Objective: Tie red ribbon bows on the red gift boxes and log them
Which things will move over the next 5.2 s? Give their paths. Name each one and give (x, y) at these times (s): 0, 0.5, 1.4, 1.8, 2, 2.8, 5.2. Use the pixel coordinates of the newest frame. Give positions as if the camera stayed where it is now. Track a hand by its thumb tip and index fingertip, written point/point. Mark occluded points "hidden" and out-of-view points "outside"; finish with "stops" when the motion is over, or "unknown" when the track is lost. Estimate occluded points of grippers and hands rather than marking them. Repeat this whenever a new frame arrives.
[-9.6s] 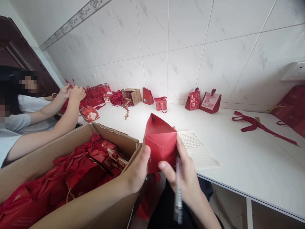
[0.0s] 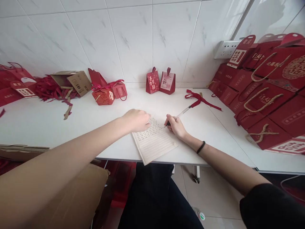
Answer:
lined notebook: (153, 140) (154, 145) (157, 152) (157, 153) (157, 152) (158, 153) (151, 143)
left hand: (148, 122)/(145, 122) (159, 114)/(154, 119) (160, 127)/(156, 126) (160, 126)/(156, 127) (161, 127)/(157, 127) (159, 127)/(157, 127) (156, 118)/(151, 124)
right hand: (166, 113)/(166, 125) (161, 120)/(169, 122) (162, 124)/(171, 126) stops

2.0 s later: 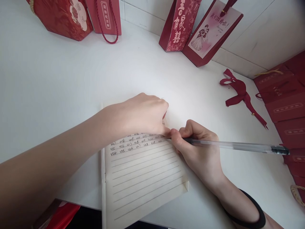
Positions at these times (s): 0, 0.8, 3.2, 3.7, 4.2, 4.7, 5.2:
clear pen with black grip: (231, 145) (230, 146) hidden hidden hidden (225, 136) (220, 138)
lined notebook: (143, 170) (144, 171) (132, 181) (139, 177) (136, 182) (139, 177) (141, 174)
left hand: (166, 130)/(157, 124) (162, 129)/(156, 125) (163, 112)/(148, 120) (163, 115)/(152, 120) (167, 115)/(154, 121) (163, 127)/(157, 122) (166, 133)/(158, 121)

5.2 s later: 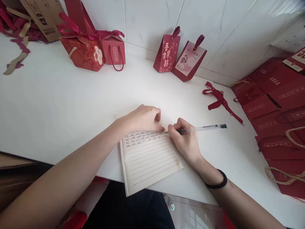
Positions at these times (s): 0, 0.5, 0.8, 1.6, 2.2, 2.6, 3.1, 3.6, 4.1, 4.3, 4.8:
clear pen with black grip: (198, 129) (196, 129) (195, 129) (198, 128) (190, 133) (177, 129) (182, 115) (179, 103) stops
red floral gift box with ribbon bow: (84, 51) (84, 51) (84, 51) (84, 51) (84, 51) (84, 51) (84, 51) (84, 51) (83, 54) (86, 55) (88, 61)
left hand: (164, 130)/(157, 123) (164, 131)/(157, 123) (164, 131)/(158, 124) (165, 132)/(158, 123) (158, 109)/(152, 116) (152, 110)/(150, 115) (141, 192)/(138, 174) (96, 82)/(98, 67) (74, 66)/(69, 40) (78, 65)/(78, 41) (67, 58)/(68, 47)
right hand: (170, 126)/(179, 135) (169, 128)/(179, 136) (169, 129)/(179, 136) (171, 130)/(181, 136) (185, 117)/(182, 114) (177, 117)/(176, 118) (182, 112)/(182, 122) (173, 105)/(173, 108) stops

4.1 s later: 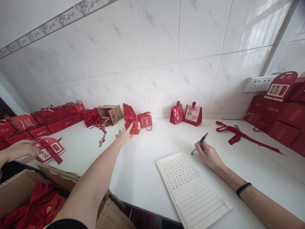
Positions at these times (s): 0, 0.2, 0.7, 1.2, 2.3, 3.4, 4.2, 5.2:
clear pen with black grip: (200, 144) (200, 144) (201, 144) (200, 145) (190, 181) (183, 175) (201, 191) outside
lined notebook: (190, 189) (190, 189) (190, 189) (190, 189) (213, 208) (220, 191) stops
red floral gift box with ribbon bow: (133, 126) (134, 127) (135, 129) (139, 131) (155, 194) (171, 198) (172, 196) (172, 187)
left hand: (132, 134)/(131, 123) (134, 133)/(134, 123) (130, 131)/(130, 126) (142, 134)/(137, 127) (158, 189)/(158, 185) (162, 192)/(166, 186) (164, 189)/(167, 187) (163, 188)/(167, 187)
right hand: (196, 144)/(198, 149) (196, 145)/(198, 150) (197, 145)/(198, 149) (197, 145)/(200, 150) (192, 195)/(185, 184) (174, 183)/(176, 185) (179, 193)/(186, 192) outside

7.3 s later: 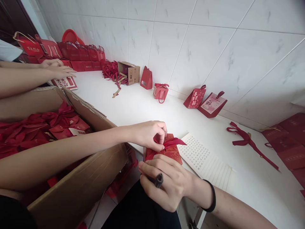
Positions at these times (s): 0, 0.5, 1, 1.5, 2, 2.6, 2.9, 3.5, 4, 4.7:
clear pen with black grip: (159, 181) (143, 169) (161, 170) (188, 142) (192, 158) (162, 161) (159, 162) (165, 167) (173, 172) (196, 132)
right hand: (148, 177)/(146, 186) (137, 171)/(139, 173) (152, 170)/(147, 175) (188, 145)/(184, 151) (205, 161)/(192, 165) (158, 158)/(148, 156) (153, 167)/(141, 160) (154, 165)/(143, 166) (153, 170)/(144, 171) (181, 131)/(181, 133)

